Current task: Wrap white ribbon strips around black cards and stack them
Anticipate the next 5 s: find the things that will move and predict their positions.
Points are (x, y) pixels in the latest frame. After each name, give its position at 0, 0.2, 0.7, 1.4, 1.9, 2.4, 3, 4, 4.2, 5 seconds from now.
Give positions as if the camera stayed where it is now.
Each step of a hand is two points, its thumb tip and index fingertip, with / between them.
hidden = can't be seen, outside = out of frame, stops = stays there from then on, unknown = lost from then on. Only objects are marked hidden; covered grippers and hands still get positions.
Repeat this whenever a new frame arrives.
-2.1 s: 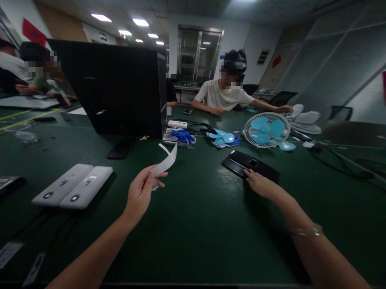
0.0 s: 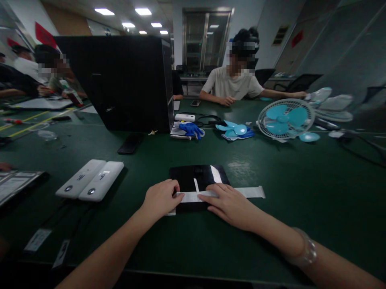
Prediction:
black glossy card: (198, 186) (198, 186) (200, 186) (199, 186) (199, 185) (206, 180) (224, 168) (346, 178) (350, 179) (344, 174)
white ribbon strip: (211, 195) (213, 196) (213, 196) (212, 196) (213, 196) (220, 190) (232, 178) (328, 173) (331, 173) (331, 171)
left hand: (184, 194)/(178, 195) (184, 194)/(179, 190) (177, 176)/(174, 180) (177, 177)/(176, 181) (175, 177)/(175, 180) (175, 176)/(175, 179) (176, 177)/(176, 180) (178, 180)/(178, 183) (177, 179)/(177, 181) (176, 177)/(176, 175)
right hand: (211, 207)/(199, 196) (209, 214)/(199, 196) (216, 212)/(210, 175) (217, 211)/(209, 180) (217, 210)/(209, 179) (222, 202)/(216, 173) (235, 186)/(236, 164) (328, 172)/(354, 184) (329, 169)/(352, 178) (324, 169)/(339, 174)

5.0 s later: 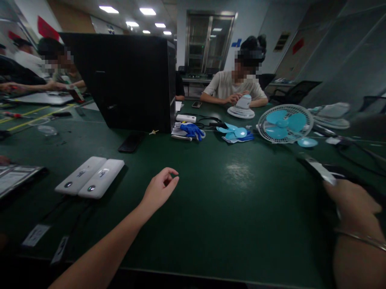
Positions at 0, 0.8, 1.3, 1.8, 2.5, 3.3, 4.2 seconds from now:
black glossy card: (347, 180) (347, 180) (341, 180) (326, 182) (274, 168) (202, 191) (202, 192)
white ribbon strip: (327, 177) (216, 206) (218, 205) (217, 204) (222, 213) (224, 235) (213, 203)
left hand: (177, 177)/(177, 175) (190, 203)/(195, 203) (189, 202)/(192, 200) (189, 201)/(191, 201) (191, 206)/(192, 207) (191, 216)/(191, 216) (191, 193)/(192, 196)
right hand: (321, 175)/(335, 180) (232, 207)/(219, 190) (313, 174)/(333, 180) (295, 174)/(311, 177) (261, 173)/(265, 166) (216, 221)/(199, 205) (222, 209)/(201, 202)

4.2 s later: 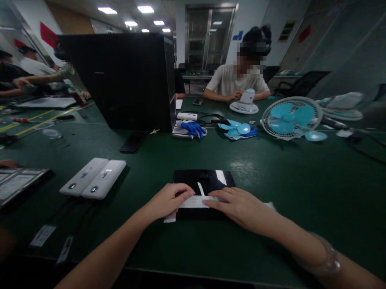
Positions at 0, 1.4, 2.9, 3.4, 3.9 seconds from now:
black glossy card: (204, 191) (204, 192) (306, 162) (371, 180) (373, 178)
white ribbon strip: (216, 202) (220, 205) (298, 164) (348, 172) hidden
left hand: (192, 193)/(194, 196) (173, 169)/(172, 179) stops
right hand: (225, 208)/(203, 202) (218, 220)/(207, 208) (293, 168)/(306, 166) (335, 182)/(354, 184) unknown

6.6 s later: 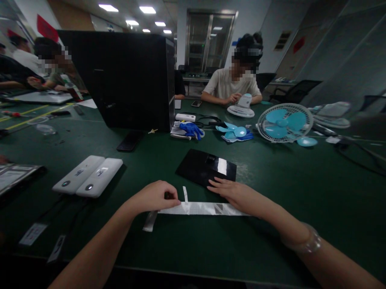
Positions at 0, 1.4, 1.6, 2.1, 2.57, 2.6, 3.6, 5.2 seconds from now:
black glossy card: (207, 169) (192, 190) (192, 190) (192, 190) (192, 190) (192, 190) (192, 190) (343, 179)
white ribbon strip: (206, 209) (208, 205) (208, 202) (207, 203) (207, 203) (207, 203) (206, 202) (325, 174)
left hand: (181, 204)/(176, 206) (185, 197)/(181, 201) (186, 196)/(183, 200) (184, 198)/(179, 197) (185, 195)/(179, 192) (185, 193)/(179, 191) (166, 164)/(163, 172) (169, 166)/(166, 173)
right hand: (225, 198)/(207, 190) (228, 196)/(216, 178) (213, 211)/(197, 200) (208, 210)/(193, 202) (202, 220)/(190, 202) (202, 220)/(190, 202) (213, 218)/(203, 182) (315, 173)/(330, 171)

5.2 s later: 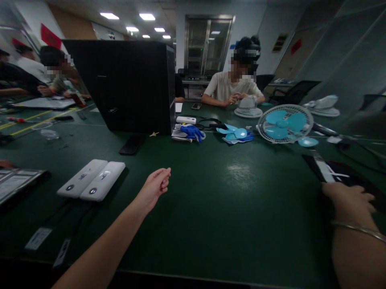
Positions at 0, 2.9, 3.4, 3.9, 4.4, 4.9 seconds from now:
black glossy card: (345, 178) (313, 174) (220, 164) (198, 189) stops
white ribbon strip: (327, 174) (217, 204) (219, 211) (216, 229) (214, 209) (209, 200)
left hand: (171, 169)/(168, 176) (186, 195)/(185, 197) (190, 214)/(185, 215) (187, 221)/(180, 217) (188, 204)/(182, 206) (182, 190)/(178, 191)
right hand: (317, 173)/(332, 170) (289, 171)/(289, 171) (230, 186)/(218, 174) (226, 218)/(204, 208) (221, 223)/(206, 200) (213, 207)/(195, 197)

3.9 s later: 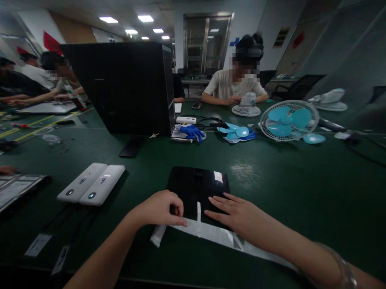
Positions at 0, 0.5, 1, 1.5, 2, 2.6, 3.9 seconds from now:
black glossy card: (198, 191) (197, 191) (197, 191) (197, 191) (197, 191) (197, 191) (207, 179)
white ribbon strip: (217, 234) (215, 213) (210, 203) (210, 204) (211, 204) (210, 202) (217, 189)
left hand: (187, 226)/(180, 221) (188, 208)/(182, 209) (181, 193)/(177, 194) (181, 196)/(177, 196) (176, 189)/(172, 194) (175, 178)/(172, 184) (161, 167)/(161, 174)
right hand: (228, 222)/(205, 212) (222, 227)/(206, 203) (213, 210)/(194, 200) (206, 211)/(194, 201) (212, 210)/(193, 202) (203, 220)/(191, 203) (229, 201)/(222, 170)

